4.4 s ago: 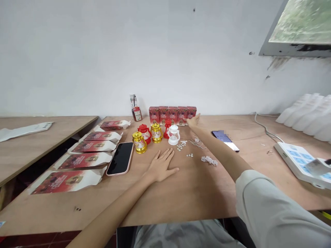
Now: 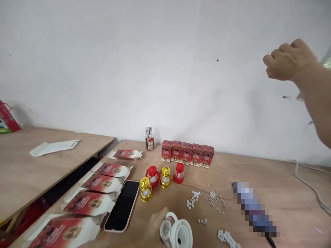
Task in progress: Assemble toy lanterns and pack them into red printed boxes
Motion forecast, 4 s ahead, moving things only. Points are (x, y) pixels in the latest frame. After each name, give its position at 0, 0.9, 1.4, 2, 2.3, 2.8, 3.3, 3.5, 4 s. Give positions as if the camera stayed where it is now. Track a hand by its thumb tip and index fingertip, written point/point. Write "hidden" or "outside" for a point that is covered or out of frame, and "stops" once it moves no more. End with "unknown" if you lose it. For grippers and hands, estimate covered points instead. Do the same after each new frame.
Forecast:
white toy lantern: (175, 231) outside (176, 204) (169, 208) (174, 208) (169, 201) (167, 196) (168, 194) (174, 192)
left hand: (178, 244)/(170, 227) outside/(174, 242) (186, 219)/(182, 217) (183, 209)/(179, 204) (183, 206)/(181, 202) (181, 209)/(176, 202) (178, 207)/(174, 193) (179, 204)/(175, 195) (182, 202)/(175, 183)
right hand: (296, 47)/(307, 44) (233, 100)/(228, 104) (220, 126)/(214, 126) (193, 225)/(195, 203) (187, 214)/(188, 193) (187, 207)/(185, 195) (189, 204)/(191, 195) (190, 203)/(190, 197) (191, 202)/(190, 202)

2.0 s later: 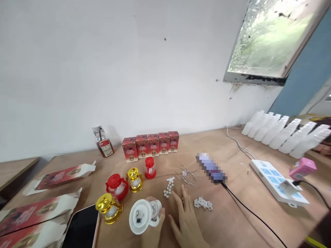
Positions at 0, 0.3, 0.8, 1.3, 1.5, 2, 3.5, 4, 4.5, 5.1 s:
white toy lantern: (145, 214) (151, 210) (144, 205) (140, 202) (140, 200) (147, 193) (158, 199) (158, 201) (158, 202) (150, 193)
left hand: (161, 205)/(156, 202) (160, 202)/(157, 199) (159, 206)/(152, 201) (154, 207)/(148, 194) (155, 204)/(149, 196) (157, 200)/(147, 183) (157, 211)/(157, 190) (156, 214)/(158, 191) (159, 212)/(158, 191) (155, 200)/(149, 187)
right hand: (173, 213)/(171, 192) (166, 207)/(163, 186) (165, 199)/(160, 189) (166, 196)/(166, 186) (167, 194)/(166, 189) (167, 193)/(166, 194) (171, 199)/(169, 197) (170, 201)/(165, 203) (170, 201)/(170, 203) (172, 191)/(169, 191)

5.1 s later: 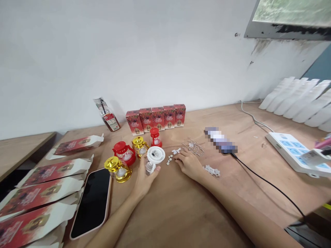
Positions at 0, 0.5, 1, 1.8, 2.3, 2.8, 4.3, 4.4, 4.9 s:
white toy lantern: (154, 159) (164, 167) (165, 170) (165, 170) (163, 165) (165, 168) (163, 169) (163, 169) (160, 165)
silver button battery: hidden hidden hidden hidden hidden hidden (169, 167) (169, 167) (164, 162)
left hand: (160, 165)/(153, 155) (168, 175)/(163, 160) (169, 179)/(166, 162) (169, 179)/(167, 161) (163, 170)/(159, 152) (164, 177)/(163, 159) (168, 174)/(164, 158) (168, 174)/(164, 158) (163, 171)/(159, 156)
right hand: (177, 160)/(174, 160) (179, 155)/(177, 157) (176, 163)/(172, 163) (178, 163)/(173, 163) (178, 163)/(174, 164) (175, 165)/(173, 166) (173, 167)/(171, 166) (173, 167)/(171, 166) (172, 167)/(167, 160)

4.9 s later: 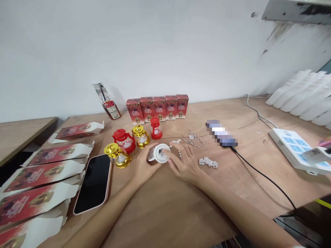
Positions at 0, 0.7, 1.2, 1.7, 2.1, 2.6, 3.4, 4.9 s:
white toy lantern: (159, 154) (157, 154) (158, 153) (153, 151) (155, 151) (160, 157) (165, 161) (163, 160)
white plastic battery cover: hidden hidden hidden (164, 172) (165, 173) (169, 167) (170, 164) hidden
left hand: (161, 160)/(158, 145) (161, 160)/(156, 146) (161, 160)/(157, 146) (157, 156)/(151, 145) (158, 157)/(152, 146) (165, 162)/(160, 149) (168, 167)/(164, 153) (165, 162)/(160, 151)
right hand: (171, 157)/(166, 149) (207, 160)/(201, 160) (197, 148)/(195, 146) (168, 175)/(161, 174) (166, 176)/(166, 177) (175, 171)/(172, 172) (175, 167)/(171, 167) (170, 165)/(173, 158)

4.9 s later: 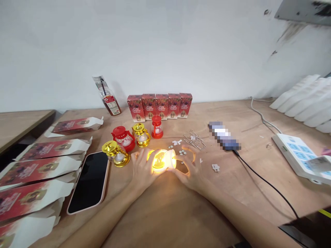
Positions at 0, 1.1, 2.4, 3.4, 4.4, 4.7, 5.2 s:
small white plastic tab: hidden hidden (175, 158) (178, 161) (174, 165) (174, 168) hidden
right hand: (171, 166)/(174, 160) (174, 158)/(174, 154) (178, 162)/(177, 168) (180, 163)/(186, 160) (176, 163)/(181, 152) (174, 168)/(177, 152) (196, 145)/(202, 135)

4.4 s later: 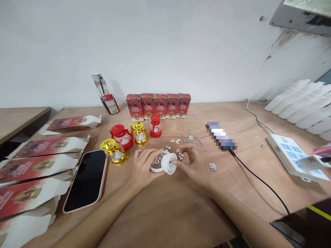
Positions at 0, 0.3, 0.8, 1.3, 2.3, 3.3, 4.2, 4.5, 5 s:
white toy lantern: (164, 163) (165, 164) (161, 163) (163, 163) (161, 164) (161, 164) (155, 161) (143, 148) (147, 149)
bent wire lantern handle: hidden hidden hidden hidden hidden hidden hidden (179, 157) (165, 177)
left hand: (166, 166)/(164, 151) (167, 166)/(163, 152) (164, 165)/(161, 151) (165, 164)/(163, 151) (166, 167)/(162, 152) (166, 166)/(163, 151) (161, 162)/(157, 149) (151, 148)/(144, 144) (153, 147)/(150, 144)
right hand: (174, 161)/(179, 150) (173, 165)/(175, 150) (193, 144)/(200, 135) (201, 143)/(202, 133) (195, 140)/(191, 138) (204, 135)/(208, 129) unknown

